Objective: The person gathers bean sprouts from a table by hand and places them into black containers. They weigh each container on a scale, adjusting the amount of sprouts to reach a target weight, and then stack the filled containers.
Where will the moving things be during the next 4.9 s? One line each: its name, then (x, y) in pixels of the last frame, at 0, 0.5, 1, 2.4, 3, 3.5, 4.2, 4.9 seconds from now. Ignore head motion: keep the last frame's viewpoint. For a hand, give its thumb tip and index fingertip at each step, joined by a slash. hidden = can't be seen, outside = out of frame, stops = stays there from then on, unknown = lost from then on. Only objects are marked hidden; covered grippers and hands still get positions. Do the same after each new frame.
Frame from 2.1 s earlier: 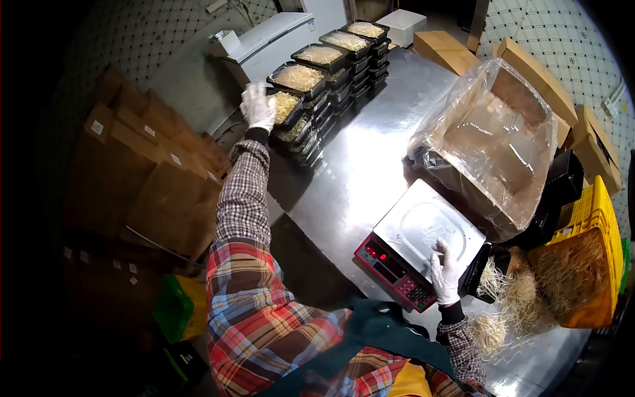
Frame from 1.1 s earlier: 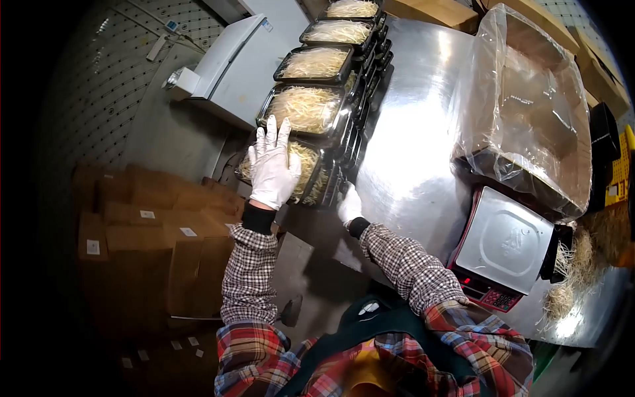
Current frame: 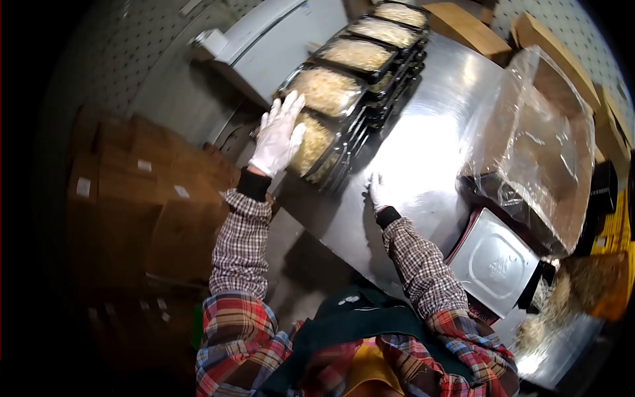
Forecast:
stack of black sprout trays: (314, 149) (349, 150) (390, 180) hidden hidden hidden hidden hidden
stack of black sprout trays: (332, 101) (364, 98) (394, 108) hidden hidden hidden hidden hidden
stack of black sprout trays: (361, 66) (381, 60) (402, 64) (352, 96) (340, 98) hidden hidden hidden
stack of black sprout trays: (385, 43) (394, 36) (401, 36) (388, 56) (378, 54) (384, 50) (393, 45) (397, 35)
stack of black sprout trays: (403, 23) (404, 17) (403, 17) hidden hidden hidden (414, 21) (417, 13)
left hand: (301, 128)/(300, 97) (298, 189)/(307, 187) (324, 187)/(328, 181) unknown
right hand: (372, 172)/(370, 174) (369, 168)/(361, 173) (350, 200)/(354, 181) (426, 75)/(429, 77) (424, 75)/(429, 74) (458, 20)/(469, 21) (384, 24)/(400, 11) (386, 22)/(399, 8)

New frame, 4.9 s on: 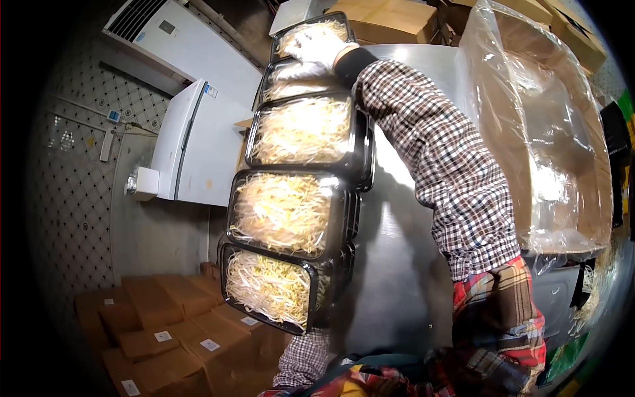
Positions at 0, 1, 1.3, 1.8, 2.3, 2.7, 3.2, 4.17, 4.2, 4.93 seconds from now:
stack of black sprout trays: hidden hidden hidden (308, 193) (308, 193) (308, 193) (308, 193) (308, 193) (308, 193) (311, 174)
stack of black sprout trays: hidden hidden hidden (320, 126) (320, 126) (323, 133) (324, 127) (318, 118) (318, 117) (320, 106)
stack of black sprout trays: (306, 81) (309, 70) (308, 70) (325, 76) (325, 76) (325, 76) (315, 62) (317, 54) stops
stack of black sprout trays: (313, 38) (315, 22) stops
right hand: (282, 80)/(288, 48) (287, 68)/(288, 44) (290, 57)/(288, 41) (377, 143)/(377, 139) (357, 153)/(362, 145) (359, 130)/(366, 120) (368, 82)/(375, 82) (357, 113)/(364, 115) (356, 115)/(364, 116) (351, 166)/(357, 170)

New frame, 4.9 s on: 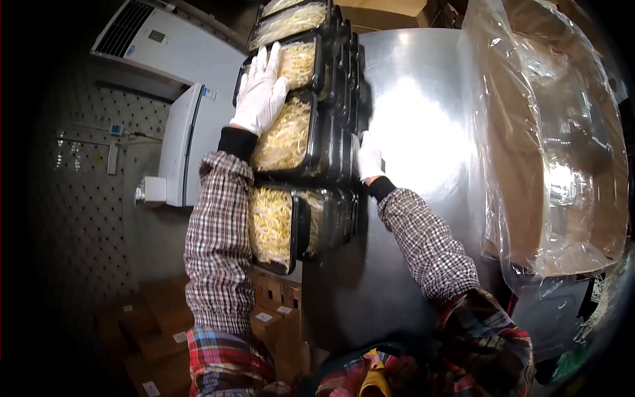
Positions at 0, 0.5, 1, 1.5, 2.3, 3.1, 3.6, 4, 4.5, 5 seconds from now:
stack of black sprout trays: (296, 222) (296, 222) (304, 192) (278, 153) stops
stack of black sprout trays: (306, 142) (298, 102) stops
stack of black sprout trays: (311, 74) (301, 57) stops
black plastic tray: hidden hidden hidden (592, 297) (592, 297) (620, 279) (590, 297) (555, 273) (569, 277) (591, 296)
handful of bean sprouts: hidden hidden hidden (603, 295) (603, 295) (603, 295) (599, 268) (611, 249) (585, 302) (588, 298)
left hand: (283, 79)/(276, 45) (259, 98)/(253, 66) (278, 164)/(260, 129) (293, 185)/(256, 139) (557, 347)/(570, 345) (604, 298)/(610, 293) (578, 317)/(589, 304) (551, 275)/(540, 255) (556, 279)/(556, 263) (584, 316)/(586, 281)
right hand: (351, 134)/(359, 139) (373, 195)/(376, 191) (359, 203)/(363, 197) (412, 284)/(408, 279) (505, 377)/(501, 373) (584, 338)/(588, 332) (596, 280)/(610, 250) (612, 260)/(613, 243) (595, 291)/(595, 285) (594, 299)/(599, 276)

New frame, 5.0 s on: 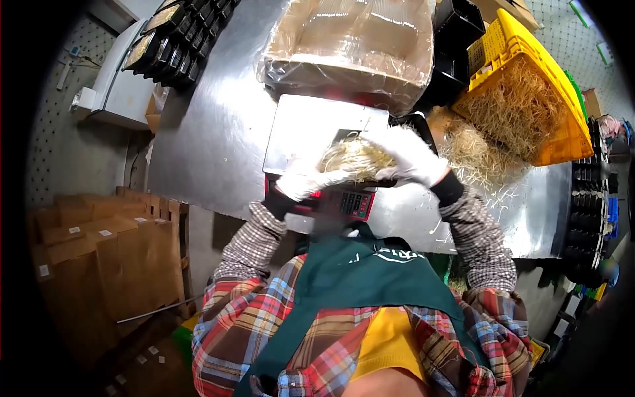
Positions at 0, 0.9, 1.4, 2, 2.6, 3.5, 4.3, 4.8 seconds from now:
black plastic tray: (361, 159) (366, 141) (391, 136) (391, 136) (361, 136) (365, 135) (365, 135) (371, 134)
handful of bean sprouts: (354, 159) (372, 141) (391, 137) (391, 137) (361, 139) (372, 137) (365, 136) (374, 134)
handful of bean sprouts: hidden hidden (470, 136) (486, 125) (405, 104) (380, 131) (368, 131) (378, 130)
left hand: (350, 177)/(340, 134) (342, 157)/(355, 126) (459, 189)/(460, 168) (443, 186)/(445, 172) (310, 105)/(327, 99) (354, 138)/(359, 111) (309, 166)/(297, 116) (358, 156)/(359, 108)
right hand: (379, 175)/(364, 134) (416, 156)/(433, 126) (468, 153)/(471, 121) (489, 131)/(489, 118) (409, 126)/(394, 98) (411, 131)/(409, 127) (479, 119)/(470, 109) (407, 139)/(406, 108)

